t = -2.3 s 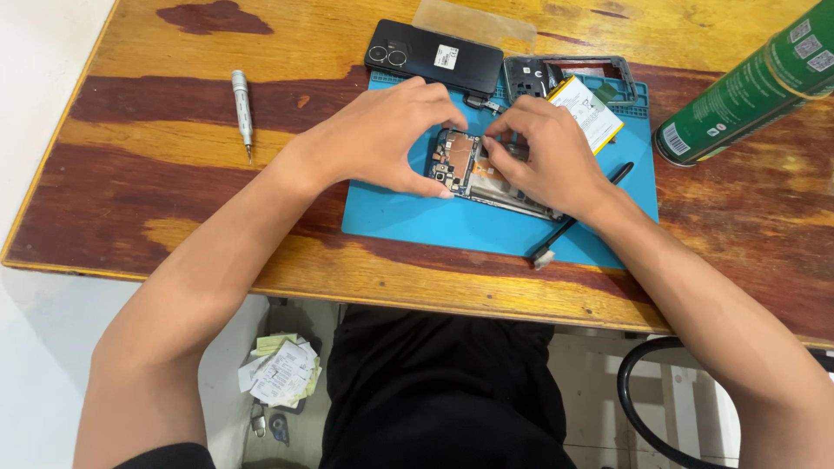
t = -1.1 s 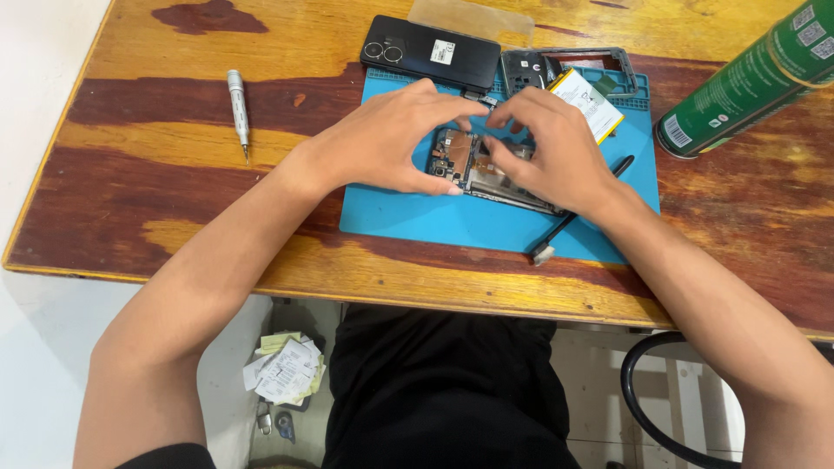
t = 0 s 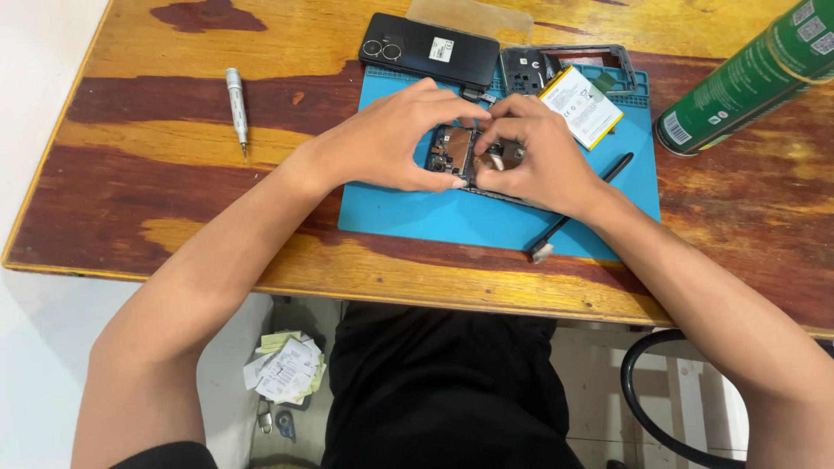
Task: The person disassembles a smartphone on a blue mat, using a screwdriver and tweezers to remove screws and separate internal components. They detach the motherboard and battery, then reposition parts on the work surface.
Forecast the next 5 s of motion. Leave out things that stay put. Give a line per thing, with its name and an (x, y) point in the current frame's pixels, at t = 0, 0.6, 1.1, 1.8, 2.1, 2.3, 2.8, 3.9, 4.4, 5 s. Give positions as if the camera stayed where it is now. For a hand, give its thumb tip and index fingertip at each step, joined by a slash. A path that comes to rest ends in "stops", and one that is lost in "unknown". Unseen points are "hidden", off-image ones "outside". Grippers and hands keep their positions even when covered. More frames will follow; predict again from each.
left hand: (452, 188)/(484, 120) (451, 187)/(481, 126) (449, 190)/(473, 133) (443, 200)/(475, 140) (444, 197)/(473, 146) (446, 199)/(467, 154) (446, 196)/(457, 146) stops

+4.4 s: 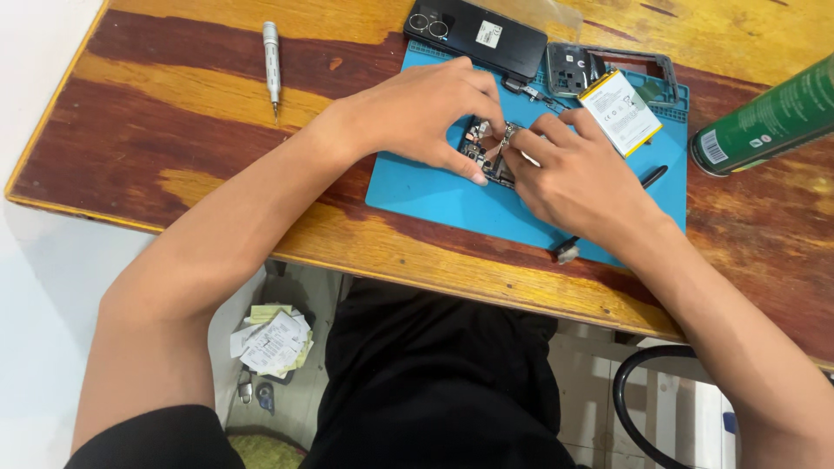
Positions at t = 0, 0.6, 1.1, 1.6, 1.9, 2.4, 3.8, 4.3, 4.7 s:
opened smartphone chassis with exposed circuit board: (524, 167) (531, 163) (524, 165) (524, 165) (528, 163) (525, 163) (542, 175) (546, 177) (530, 181)
left hand: (475, 185)/(492, 139) (479, 185)/(495, 139) (478, 186)/(491, 138) (478, 188)/(490, 138) (481, 187)/(495, 134) (480, 187)/(491, 136) (497, 211)/(489, 167) (513, 206)/(497, 162) (496, 193)/(494, 140)
right hand: (523, 177)/(513, 149) (529, 174)/(515, 157) (512, 178)/(511, 159) (524, 182)/(508, 157) (535, 165)/(514, 146) (525, 172)/(506, 152) (571, 150)/(557, 139) (589, 143)/(575, 127) (594, 145)/(579, 127)

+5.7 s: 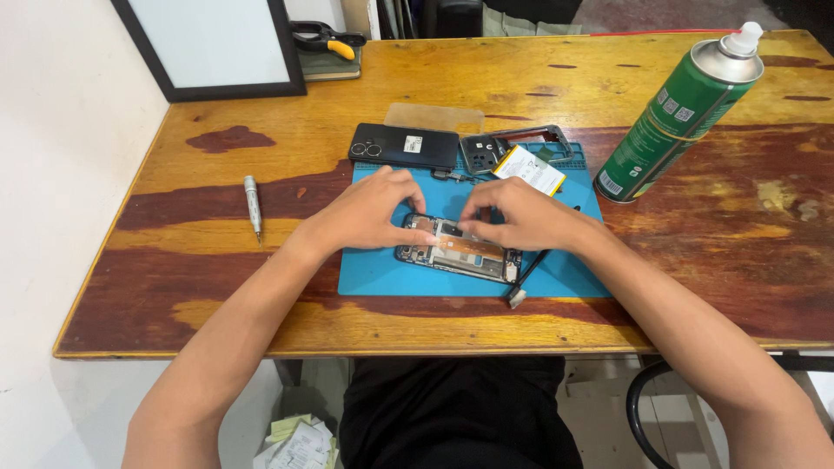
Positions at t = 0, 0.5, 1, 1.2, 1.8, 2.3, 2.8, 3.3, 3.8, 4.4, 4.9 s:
opened smartphone chassis with exposed circuit board: (459, 249) (459, 250) (442, 199) (444, 201) (443, 202) (441, 208) (440, 214) (443, 214) (443, 213) (445, 219) (448, 223)
left hand: (429, 245)/(416, 215) (431, 245)/(417, 206) (428, 175)/(433, 172) (423, 168)/(429, 168) (426, 173)/(427, 174) (430, 175)/(433, 172) (431, 181)/(434, 178) (433, 181)/(433, 183) (434, 181)/(432, 181) (437, 189)/(438, 188) (441, 193)/(439, 193)
right hand: (467, 232)/(468, 223) (467, 230)/(463, 222) (472, 184)/(464, 171) (473, 186)/(463, 176) (475, 189)/(467, 181) (475, 192)/(467, 182) (475, 197)/(462, 177) (477, 202)/(463, 179) (479, 206)/(462, 179) (474, 197)/(470, 192) (473, 198)/(473, 198)

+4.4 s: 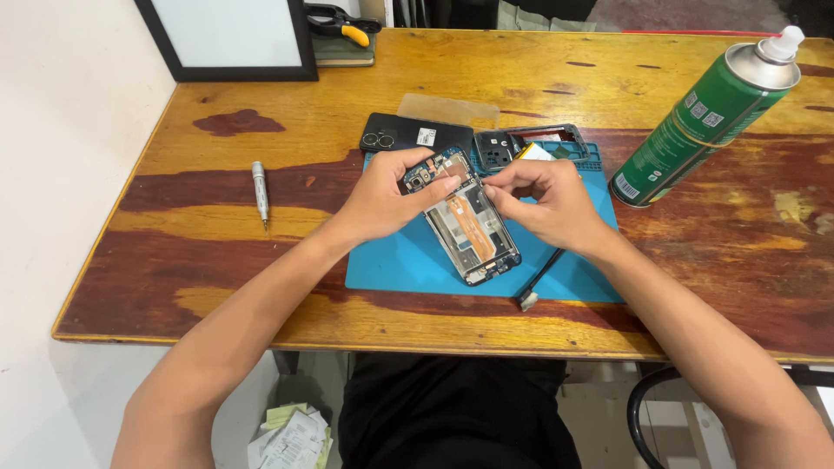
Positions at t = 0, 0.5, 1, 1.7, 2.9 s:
opened smartphone chassis with exposed circuit board: (460, 216) (463, 221) (464, 230) (465, 236) (464, 239)
left hand: (454, 185)/(454, 184) (458, 190)/(455, 189) (462, 189)/(458, 193) (464, 198)/(454, 203) (464, 200)/(454, 203)

